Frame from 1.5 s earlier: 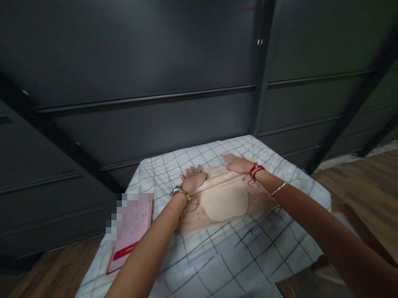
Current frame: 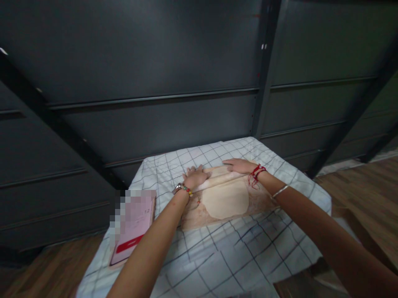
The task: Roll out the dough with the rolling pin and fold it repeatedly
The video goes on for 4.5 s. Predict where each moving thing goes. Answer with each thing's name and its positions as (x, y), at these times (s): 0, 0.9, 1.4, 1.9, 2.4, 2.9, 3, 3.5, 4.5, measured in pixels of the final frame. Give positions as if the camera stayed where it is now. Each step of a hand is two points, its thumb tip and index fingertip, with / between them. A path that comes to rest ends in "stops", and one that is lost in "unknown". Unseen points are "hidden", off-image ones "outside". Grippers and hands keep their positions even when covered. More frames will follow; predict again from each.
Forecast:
left hand: (210, 173)/(202, 167) (212, 172)/(201, 164) (214, 170)/(217, 170) (214, 169)/(216, 168) (213, 169)/(215, 166) (212, 170)/(214, 166) (212, 170)/(214, 166) (212, 170)/(212, 171) (210, 169)/(210, 171)

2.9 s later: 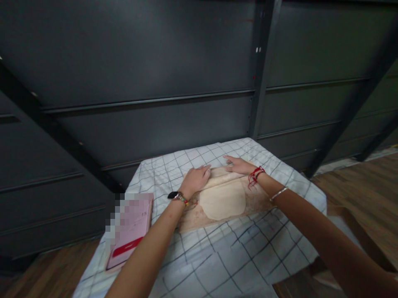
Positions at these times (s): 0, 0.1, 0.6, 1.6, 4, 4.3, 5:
wooden rolling pin: (218, 180) (218, 180) (218, 180) (218, 180) (220, 186) stops
left hand: (209, 171)/(211, 167) (210, 171)/(211, 168) (209, 171)/(209, 172) (208, 170)/(208, 173) (205, 176)/(206, 169) (207, 178)/(207, 168) (208, 186)/(209, 175)
right hand: (227, 170)/(223, 157) (228, 171)/(222, 158) (227, 170)/(223, 158) (227, 169)/(221, 160) (226, 178)/(224, 170) (227, 175)/(220, 168) (233, 186)/(226, 178)

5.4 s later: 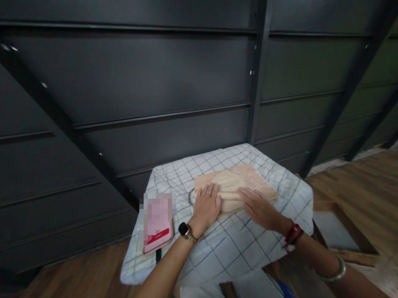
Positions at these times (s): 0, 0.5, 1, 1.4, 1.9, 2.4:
wooden rolling pin: (230, 196) (229, 185) (226, 180) (230, 184) stops
left hand: (218, 196)/(217, 186) (219, 177)/(218, 169) (216, 168)/(212, 164) (217, 186)/(215, 177) (220, 178)/(216, 173) (221, 178)/(217, 174)
right hand: (244, 206)/(236, 194) (237, 178)/(232, 171) (231, 166)/(227, 163) (234, 173)/(230, 168) stops

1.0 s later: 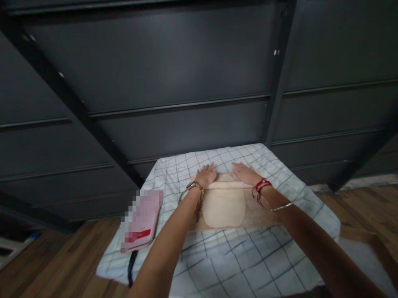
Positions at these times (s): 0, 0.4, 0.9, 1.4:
left hand: (216, 171)/(214, 165) (212, 193)/(213, 181) (217, 184)/(215, 176) (219, 183)/(216, 177)
right hand: (233, 171)/(231, 166) (234, 182)/(232, 174) (233, 179)/(230, 172) (234, 182)/(232, 173)

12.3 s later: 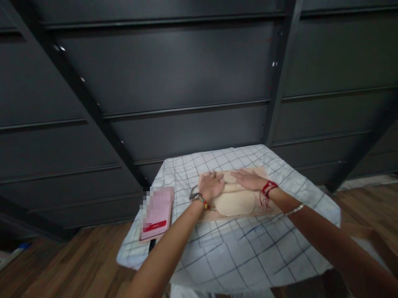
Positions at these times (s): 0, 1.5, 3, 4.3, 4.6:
right hand: (236, 181)/(230, 174) (238, 184)/(232, 177) (240, 188)/(234, 182) (237, 173)/(235, 164) (239, 178)/(235, 168)

